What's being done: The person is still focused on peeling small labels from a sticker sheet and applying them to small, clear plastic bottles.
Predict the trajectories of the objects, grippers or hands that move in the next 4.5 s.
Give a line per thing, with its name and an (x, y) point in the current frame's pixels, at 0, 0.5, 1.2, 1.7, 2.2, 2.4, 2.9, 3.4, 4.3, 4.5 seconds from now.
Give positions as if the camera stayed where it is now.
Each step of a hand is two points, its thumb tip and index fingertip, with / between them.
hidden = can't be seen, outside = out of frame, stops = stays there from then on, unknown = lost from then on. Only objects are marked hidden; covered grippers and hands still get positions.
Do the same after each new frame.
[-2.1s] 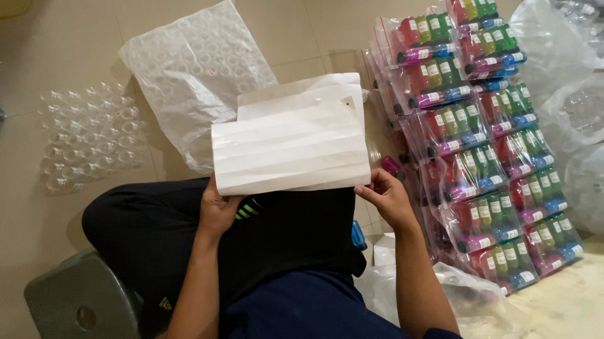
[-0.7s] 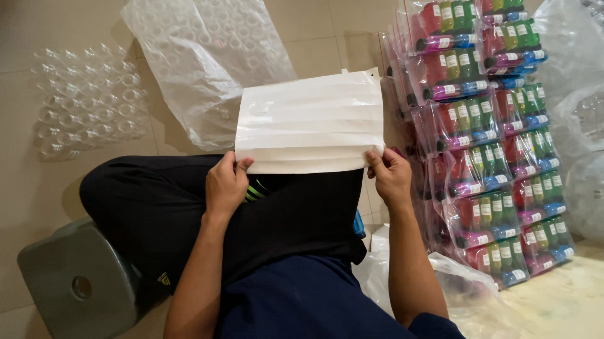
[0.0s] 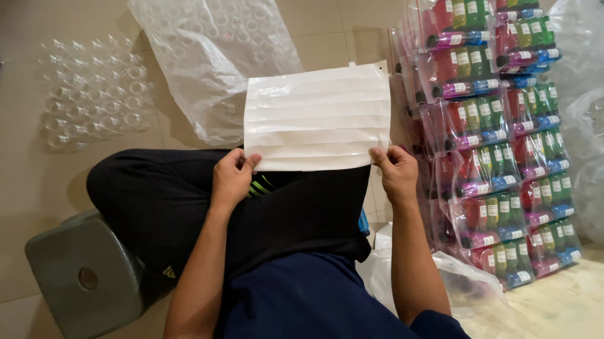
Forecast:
white sticker sheet: (317, 119) (320, 116) (322, 114) (331, 122) (334, 121) (334, 121) (336, 114) (329, 115) (329, 194) (326, 192)
left hand: (259, 155)/(252, 163) (262, 154)/(247, 160) (261, 149)/(242, 147) (268, 153)/(250, 142) (269, 147)/(268, 147) (283, 153)/(280, 158) (280, 151)/(256, 136) (311, 156)/(307, 154) (295, 146)/(288, 143) (310, 149)/(310, 138)
right hand: (375, 148)/(377, 153) (373, 149)/(380, 148) (378, 154)/(379, 151) (380, 161)/(376, 157) (375, 153)/(370, 161) (373, 151)/(369, 162) (372, 148)/(367, 163) (379, 150)/(395, 160) (392, 140)/(395, 142) (382, 141)/(386, 142)

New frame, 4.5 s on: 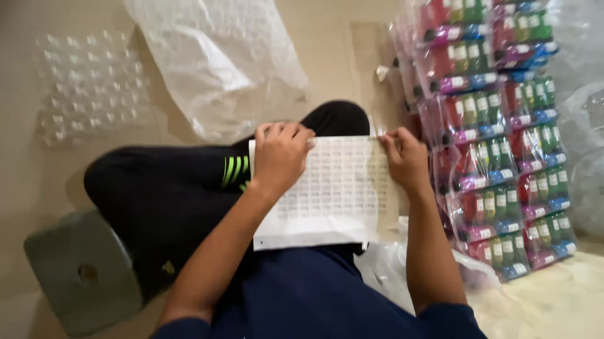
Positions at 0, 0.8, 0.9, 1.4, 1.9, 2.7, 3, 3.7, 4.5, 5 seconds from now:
small clear plastic bottle: hidden hidden hidden hidden (224, 107) (190, 58) (205, 54) (211, 48) (215, 46) (216, 46)
small printed label: hidden hidden hidden hidden (316, 155) (226, 44) (227, 43) (223, 41) (221, 47) (219, 45)
left hand: (309, 150)/(309, 139) (311, 154)/(315, 148) (312, 154)/(314, 150) (232, 118)/(227, 102) (239, 103)/(227, 93) (159, 50)/(183, 51) (186, 47)/(201, 48) (198, 50)/(205, 50) (208, 55)/(209, 42) (207, 56)/(211, 43)
right hand: (380, 141)/(384, 141) (322, 151)/(322, 147) (322, 151)/(322, 149) (319, 158)/(322, 159) (325, 162)/(326, 162) (233, 46)/(237, 40) (231, 47)/(237, 36) (230, 46)/(232, 39) (225, 45)/(225, 36) (227, 45)/(230, 31)

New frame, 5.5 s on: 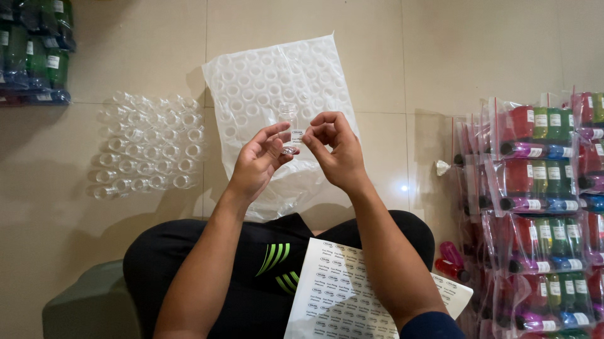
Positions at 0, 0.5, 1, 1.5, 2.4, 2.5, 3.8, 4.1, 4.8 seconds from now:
small clear plastic bottle: (289, 130) (290, 130) (291, 131) (292, 132) (292, 133) (293, 133) (201, 105) stops
left hand: (278, 139)/(284, 123) (280, 140)/(287, 125) (280, 141)/(288, 126) (281, 142)/(288, 127) (290, 141)/(296, 125) (291, 142)/(296, 125) (203, 106)/(198, 95) (207, 111)/(203, 101) (206, 116)/(202, 104)
right hand: (304, 138)/(313, 125) (302, 138)/(313, 129) (303, 139)/(315, 133) (302, 139)/(315, 134) (301, 139)/(306, 124) (300, 139)/(305, 123) (289, 157)/(290, 149) (292, 158)/(289, 150) (293, 193)/(291, 191)

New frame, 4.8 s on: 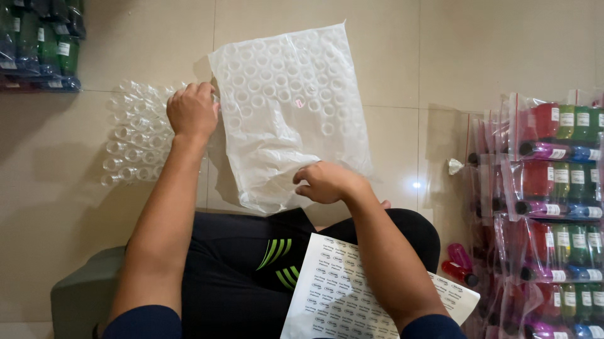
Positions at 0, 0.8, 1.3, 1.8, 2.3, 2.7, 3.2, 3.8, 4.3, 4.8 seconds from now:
small clear plastic bottle: hidden hidden hidden hidden hidden hidden (302, 161) (286, 148) (317, 219) (315, 216)
left hand: (215, 106)/(211, 94) (256, 128)/(255, 124) (308, 191)/(305, 181) (301, 177)/(299, 158) (286, 166)/(288, 155) (292, 165)/(296, 152) (299, 167)/(301, 155) (294, 148)/(289, 139) (336, 237)/(332, 225) (331, 233)/(323, 232)
right hand: (299, 187)/(297, 185) (306, 173)/(318, 155) (310, 168)/(322, 157) (309, 166)/(316, 150) (303, 175)/(310, 163) (302, 175)/(310, 170) (310, 174)/(314, 168) (294, 161)/(295, 146) (321, 119)/(316, 122) outside

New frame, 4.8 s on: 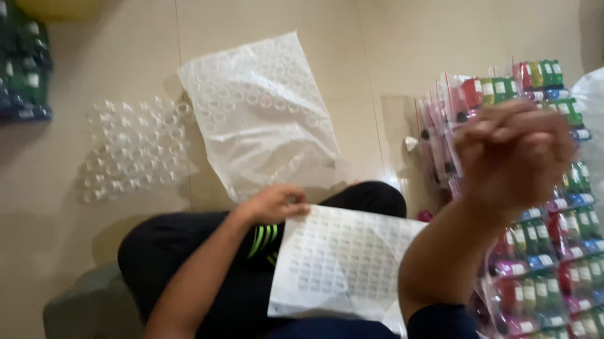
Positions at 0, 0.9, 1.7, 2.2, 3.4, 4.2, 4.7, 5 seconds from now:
small clear plastic bottle: (293, 200) (273, 211) (273, 210) (274, 211) (241, 142) (257, 125) (265, 121) (265, 120)
left hand: (309, 212)/(302, 213) (300, 209)/(305, 213) (299, 208)/(304, 209) (298, 210)/(304, 209) (243, 149)/(247, 131) (249, 135)/(247, 116) (259, 133)/(253, 114) (266, 140)/(255, 116)
right hand: (514, 140)/(501, 154) (352, 210)/(355, 207) (361, 212)/(353, 207) (365, 213)/(361, 212) (290, 149)/(289, 142) (286, 125)/(284, 118) stops

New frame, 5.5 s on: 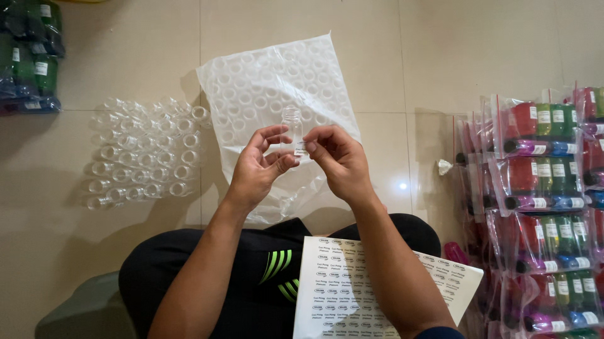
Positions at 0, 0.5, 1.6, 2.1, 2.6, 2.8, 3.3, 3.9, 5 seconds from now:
small clear plastic bottle: (293, 135) (294, 135) (296, 136) (297, 137) (298, 138) (297, 138) (257, 152) (194, 126) (201, 129)
left hand: (292, 158)/(282, 128) (291, 158)/(284, 128) (294, 160)/(288, 129) (295, 160)/(289, 130) (293, 155)/(293, 131) (294, 156)/(294, 131) (268, 149)/(264, 135) (206, 124)/(195, 112) (208, 137)/(201, 124)
right hand: (306, 144)/(306, 138) (308, 145)/(319, 128) (307, 146)/(321, 136) (306, 146)/(322, 136) (305, 145)/(316, 127) (304, 147)/(313, 123) (283, 172)/(289, 141) (290, 168)/(291, 145) (297, 200)/(301, 191)

